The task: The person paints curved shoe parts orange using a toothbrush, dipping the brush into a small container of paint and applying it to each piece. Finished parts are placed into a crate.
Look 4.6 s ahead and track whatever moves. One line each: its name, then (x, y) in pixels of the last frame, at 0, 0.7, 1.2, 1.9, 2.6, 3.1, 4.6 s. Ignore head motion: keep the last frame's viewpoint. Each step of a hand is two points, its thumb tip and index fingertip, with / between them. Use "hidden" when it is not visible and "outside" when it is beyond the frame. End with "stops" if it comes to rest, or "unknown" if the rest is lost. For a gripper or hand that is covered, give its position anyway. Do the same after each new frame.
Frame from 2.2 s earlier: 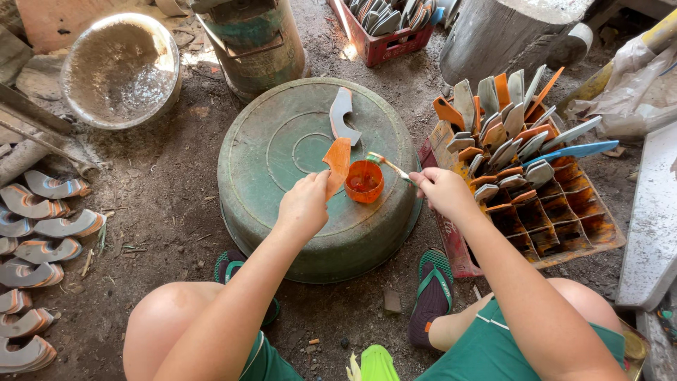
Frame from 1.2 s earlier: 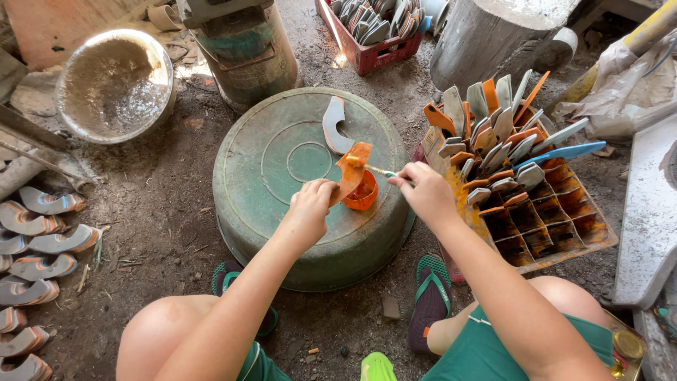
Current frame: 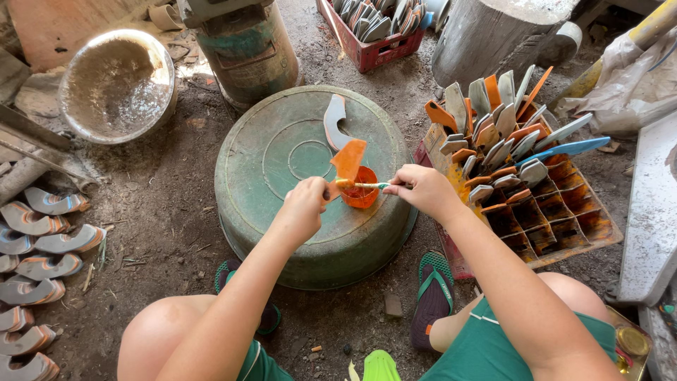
curved orange shoe part: (346, 167) (338, 159) (339, 156) (335, 172) (325, 160) (329, 151) (331, 179)
green and white toothbrush: (368, 185) (371, 164) (380, 172) (357, 182) (369, 159) (384, 147) (366, 188)
left hand: (320, 207)/(324, 195) (334, 200)/(321, 182) (329, 200)/(319, 180) (316, 183)/(324, 178) (314, 179)/(314, 170) (329, 173)/(326, 161) (319, 209)/(313, 197)
right hand: (387, 188)/(395, 182) (385, 177)/(394, 176) (391, 176)/(397, 187) (374, 188)/(384, 187) (374, 176)/(379, 180) (357, 177)/(361, 168) (382, 181)/(381, 182)

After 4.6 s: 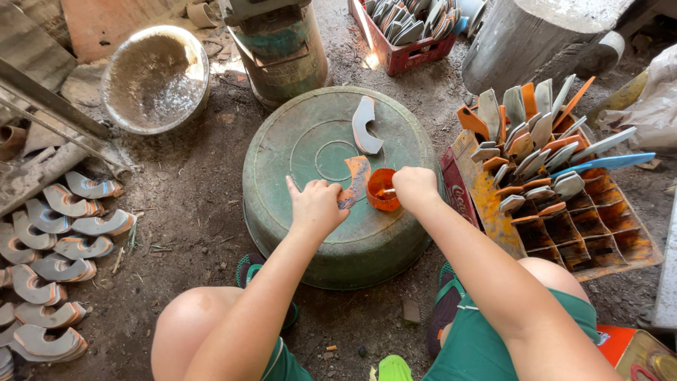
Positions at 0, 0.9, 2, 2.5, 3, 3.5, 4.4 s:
curved orange shoe part: (357, 180) (367, 175) (373, 184) (373, 190) (378, 194) (374, 181) (365, 182)
green and white toothbrush: (389, 190) (401, 188) (407, 171) (406, 181) (413, 176) (418, 163) (401, 178)
left hand: (343, 208)/(338, 196) (356, 209)/(349, 192) (348, 211)/(352, 193) (343, 215)/(353, 192) (344, 218)/(357, 196) (342, 207)/(351, 185) (343, 210)/(347, 190)
right hand: (405, 185)/(404, 186) (424, 195)/(425, 187) (426, 186)/(428, 180) (428, 189)/(426, 183) (437, 179)/(433, 173) (442, 172)/(438, 164) (424, 185)/(422, 179)

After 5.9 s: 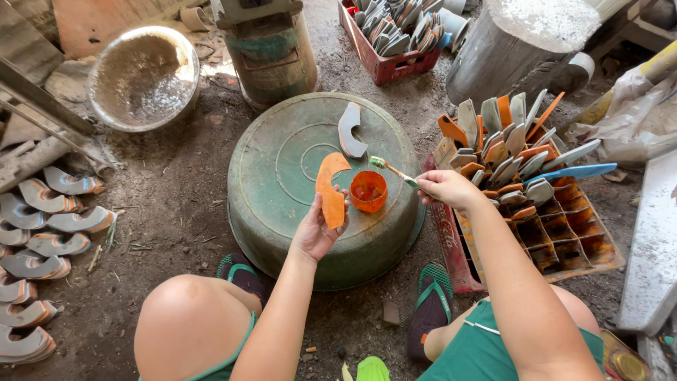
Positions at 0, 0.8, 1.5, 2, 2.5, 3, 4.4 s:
curved orange shoe part: (328, 188) (347, 197) (329, 190) (328, 187) (328, 187) (329, 187) (346, 190)
green and white toothbrush: (399, 174) (392, 174) (377, 190) (394, 175) (401, 172) (396, 183) (391, 175)
left hand: (317, 193)/(336, 187) (332, 200)/(350, 200) (319, 194)/(336, 189) (317, 193)/(335, 188) (317, 193)/(335, 187) (317, 193)/(336, 188) (335, 197)/(352, 193)
right hand: (419, 182)/(414, 186) (402, 192)/(403, 187) (395, 190)/(393, 190) (409, 174)/(410, 178) (420, 180)/(423, 180) (416, 191)/(410, 197) (399, 189)/(398, 186)

